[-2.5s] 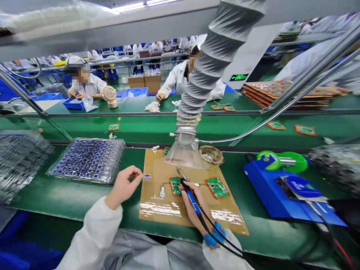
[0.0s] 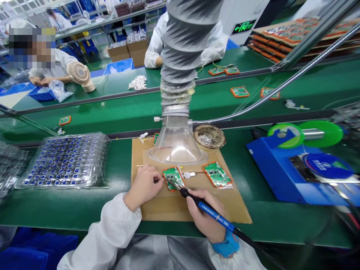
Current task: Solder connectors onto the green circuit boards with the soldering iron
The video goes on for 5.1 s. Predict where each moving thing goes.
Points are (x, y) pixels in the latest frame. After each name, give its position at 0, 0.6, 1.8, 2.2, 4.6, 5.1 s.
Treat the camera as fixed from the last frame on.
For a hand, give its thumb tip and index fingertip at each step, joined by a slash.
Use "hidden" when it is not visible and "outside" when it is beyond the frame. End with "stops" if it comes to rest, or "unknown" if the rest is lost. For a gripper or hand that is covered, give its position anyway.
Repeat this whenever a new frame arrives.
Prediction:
blue soldering iron: (209, 211) (209, 212) (246, 180) (251, 194) hidden (191, 206)
green circuit board with orange rim: (173, 178) (173, 178) (173, 178) (140, 155) (67, 122) (67, 122)
green circuit board with orange rim: (217, 175) (217, 175) (216, 174) (216, 174) hidden (168, 182)
small blue connector: hidden hidden hidden hidden (107, 185) (164, 197)
left hand: (162, 179)/(160, 186) (162, 179)/(160, 186) (159, 181)/(159, 185) (130, 146)/(126, 149) (97, 182)/(99, 184) (169, 201)/(166, 204)
right hand: (189, 196)/(189, 196) (188, 197)/(189, 197) (226, 164)/(234, 153) (227, 173)/(232, 164) unknown

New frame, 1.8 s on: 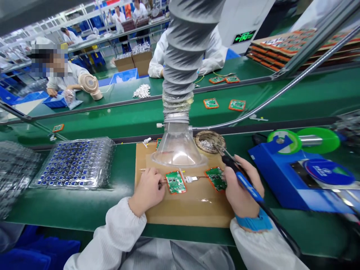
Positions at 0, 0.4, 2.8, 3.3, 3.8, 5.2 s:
blue soldering iron: (246, 184) (252, 198) hidden (192, 207) (192, 206) (210, 211)
green circuit board with orange rim: (175, 181) (144, 158) (85, 128) stops
green circuit board with orange rim: (218, 178) (218, 179) hidden (170, 185) stops
small blue connector: hidden hidden (114, 185) (167, 199) (167, 198) (162, 183)
left hand: (162, 184)/(162, 188) (135, 149)/(131, 152) (105, 182)/(106, 184) (171, 202)/(168, 206) (171, 204)/(167, 217) (161, 186)/(160, 191)
right hand: (227, 168)/(234, 158) (227, 177)/(232, 168) unknown

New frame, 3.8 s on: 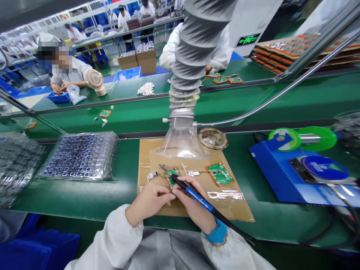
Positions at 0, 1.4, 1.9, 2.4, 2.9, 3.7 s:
blue soldering iron: (195, 196) (212, 202) (209, 204) (209, 204) (209, 205) (272, 189)
small blue connector: (170, 190) (164, 177) (165, 178) (165, 177) (165, 178) hidden
left hand: (174, 196)/(170, 207) (163, 179)/(163, 184) (163, 179)/(163, 183) (164, 179)/(164, 183) (164, 179)/(164, 184) (163, 185)/(164, 185)
right hand: (174, 188)/(178, 181) (192, 191)/(191, 189) (189, 191)/(189, 191) (189, 191)/(189, 191) (190, 193)/(189, 192) (247, 170)/(246, 169)

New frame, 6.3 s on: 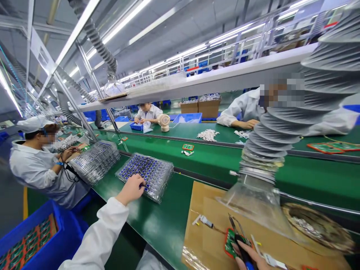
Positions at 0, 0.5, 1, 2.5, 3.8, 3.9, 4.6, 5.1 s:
blue soldering iron: hidden outside (252, 267) outside outside outside outside outside
green circuit board with orange rim: hidden (234, 242) (238, 238) (249, 234) stops
small blue connector: hidden hidden (205, 216) (241, 246) (243, 246) (242, 246) (231, 235) (236, 239)
left hand: (144, 186)/(146, 185) (144, 184)/(144, 187) (199, 216)/(194, 219) (241, 247)/(240, 252) (241, 246)/(241, 250) (241, 245)/(241, 250) (228, 234)/(230, 240) (235, 238)/(235, 242)

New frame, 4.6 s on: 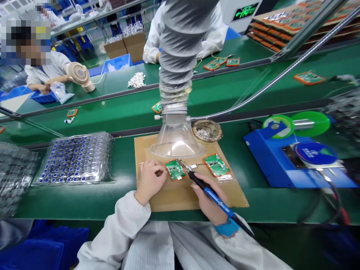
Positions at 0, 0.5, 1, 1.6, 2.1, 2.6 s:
blue soldering iron: (211, 194) (198, 191) (193, 189) (213, 193) (209, 194) (208, 194)
left hand: (164, 172)/(166, 176) (168, 175)/(168, 179) (170, 177)/(170, 182) (164, 171)/(166, 176) stops
right hand: (192, 183)/(192, 176) (182, 179)/(184, 171) (174, 179)/(177, 170) (195, 183)/(193, 181) (190, 183)/(189, 182) (190, 183)/(189, 183)

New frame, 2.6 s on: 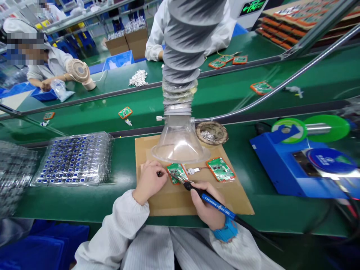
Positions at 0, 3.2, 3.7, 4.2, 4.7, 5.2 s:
blue soldering iron: (211, 201) hidden hidden (180, 194) (182, 190) (184, 193)
green circuit board with orange rim: (220, 170) hidden hidden (165, 175) (167, 172) (168, 171)
small blue connector: hidden hidden hidden (80, 185) (151, 174) (152, 169)
left hand: (166, 173)/(167, 179) (149, 175)/(149, 175) (77, 190)/(80, 185) (78, 190)/(81, 193) (148, 176)/(147, 180) (152, 172)/(152, 174)

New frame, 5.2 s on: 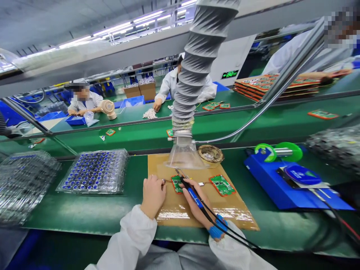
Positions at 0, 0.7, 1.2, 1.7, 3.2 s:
blue soldering iron: (194, 198) (198, 199) (198, 196) (213, 200) (207, 201)
small blue connector: (164, 181) (176, 196) (177, 191) (172, 182) (171, 180)
left hand: (164, 185)/(164, 187) (177, 197)/(177, 204) (177, 193)/(178, 196) (170, 183)/(172, 186) (169, 182)/(170, 185)

